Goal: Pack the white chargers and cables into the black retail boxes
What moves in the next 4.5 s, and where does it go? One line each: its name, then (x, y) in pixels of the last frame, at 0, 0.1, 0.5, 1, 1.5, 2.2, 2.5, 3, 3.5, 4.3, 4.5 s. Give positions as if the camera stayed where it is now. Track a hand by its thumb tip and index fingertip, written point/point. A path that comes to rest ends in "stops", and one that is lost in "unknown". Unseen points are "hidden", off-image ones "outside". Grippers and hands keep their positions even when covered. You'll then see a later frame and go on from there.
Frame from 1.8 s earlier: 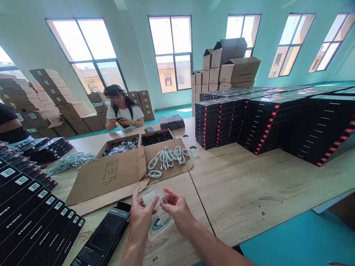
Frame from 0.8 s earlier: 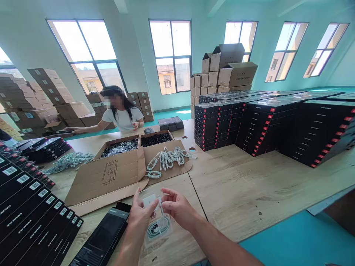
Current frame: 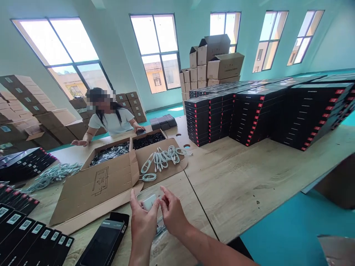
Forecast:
clear tray with white charger and cable: (155, 214) (156, 213) (159, 224) (155, 210) (148, 189) (144, 192) (146, 191) (135, 201) (149, 215) (146, 225) (147, 226)
black retail box: (103, 242) (103, 242) (103, 242) (111, 235) (119, 228) (138, 219) (145, 222) (130, 233) (138, 223) (133, 235) (134, 236)
left hand: (159, 196)/(132, 190) (159, 197)/(133, 190) (158, 204)/(136, 197) unknown
right hand: (158, 203)/(159, 188) (159, 203)/(159, 188) (160, 200)/(158, 185) (169, 194)/(171, 185) (160, 186)/(165, 171) (160, 178)/(152, 171) (153, 205)/(145, 199) (147, 191)/(140, 203) (157, 198)/(155, 189) (151, 209)/(142, 208) (153, 212)/(145, 211)

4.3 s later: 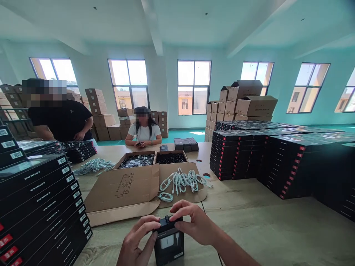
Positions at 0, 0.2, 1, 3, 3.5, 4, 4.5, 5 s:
clear tray with white charger and cable: (168, 242) (169, 243) (156, 213) hidden hidden hidden hidden hidden
black retail box: (169, 243) (169, 244) (154, 226) hidden hidden hidden hidden hidden
black retail box: hidden hidden hidden (308, 132) (312, 130) (262, 158) (173, 229) (167, 229)
clear tray with white charger: hidden hidden hidden hidden hidden (252, 154) (170, 225) hidden
left hand: (156, 230)/(160, 229) (155, 235)/(161, 235) (155, 247)/(147, 227) unknown
right hand: (175, 227)/(168, 222) (177, 230)/(170, 226) (182, 196)/(174, 185) (238, 189)/(239, 185) (320, 142)/(325, 128) (258, 175)/(253, 165) unknown

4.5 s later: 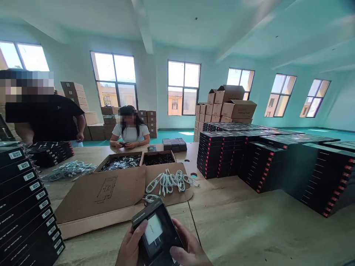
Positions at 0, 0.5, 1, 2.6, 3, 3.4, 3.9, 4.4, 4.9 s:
black retail box: (158, 235) (151, 235) (157, 247) (110, 246) stops
clear tray with white charger: (155, 231) hidden hidden (170, 243) stops
coiled white cable: hidden hidden hidden (181, 177) (159, 220) (163, 224) (165, 232) (167, 235) (169, 236)
left hand: (147, 217)/(147, 218) (155, 241)/(149, 213) (146, 260)/(155, 223) unknown

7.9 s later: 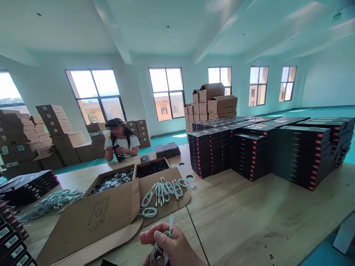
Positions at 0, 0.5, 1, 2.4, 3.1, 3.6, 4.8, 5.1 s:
clear tray with white charger: (173, 257) (173, 257) (173, 257) (153, 242) (150, 244) (152, 244) (161, 237) (158, 235)
coiled white cable: (160, 249) (180, 158) (195, 224) (170, 239) (167, 251) (167, 256) (169, 251) (163, 258)
right hand: (155, 232)/(151, 234) (170, 140)/(165, 125) (188, 200)/(186, 207) (171, 209)/(166, 228) (172, 239)/(163, 225) (169, 246)/(166, 229) (170, 244)/(165, 231) (168, 246)/(162, 235)

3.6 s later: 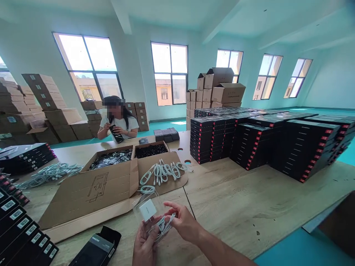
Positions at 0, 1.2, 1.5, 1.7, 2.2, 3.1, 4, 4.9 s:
clear tray with white charger: (152, 217) (159, 211) (156, 210) (155, 209) (149, 214) (148, 217) (146, 219) (144, 219)
coiled white cable: (163, 227) (164, 222) (159, 228) (160, 220) (159, 225) (156, 229) (154, 232) (154, 232)
right hand: (165, 219)/(162, 204) (166, 217)/(161, 206) (164, 219)/(159, 209) (168, 209)/(168, 207) (166, 208)/(167, 209) (157, 207)/(152, 203) (157, 207)/(152, 209) (156, 208)/(153, 210)

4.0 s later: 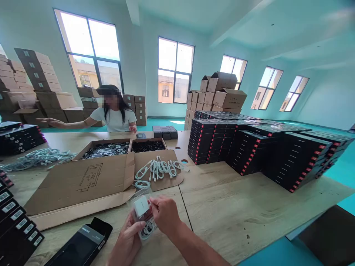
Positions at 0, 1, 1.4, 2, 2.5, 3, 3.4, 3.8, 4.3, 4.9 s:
black retail box: (80, 246) (80, 246) (80, 246) (80, 246) (80, 246) (80, 246) (80, 246) (80, 246) (87, 247) (122, 227)
clear tray with white charger: (144, 214) (143, 214) (144, 215) (149, 215) (147, 216) (154, 213) (150, 220) (158, 244) (159, 233) (152, 200)
coiled white cable: (148, 228) (147, 228) (148, 230) (153, 229) (152, 230) (155, 228) (151, 237) outside (153, 253) (140, 210)
left hand: (147, 219)/(146, 197) (147, 220)/(146, 197) (147, 221)/(146, 197) (149, 222)/(149, 199) (146, 219)/(147, 198) (160, 226)/(145, 205) (156, 234)/(141, 213) (157, 260)/(146, 231) (104, 235)/(98, 220) (127, 230)/(123, 201)
right hand: (152, 203)/(146, 204) (151, 204)/(147, 206) (154, 218)/(149, 200) (161, 212)/(152, 202) (158, 210)/(156, 194) (162, 235)/(157, 215) (159, 240)/(157, 221) (169, 219)/(164, 206) (173, 216)/(173, 207) (166, 200)/(169, 185)

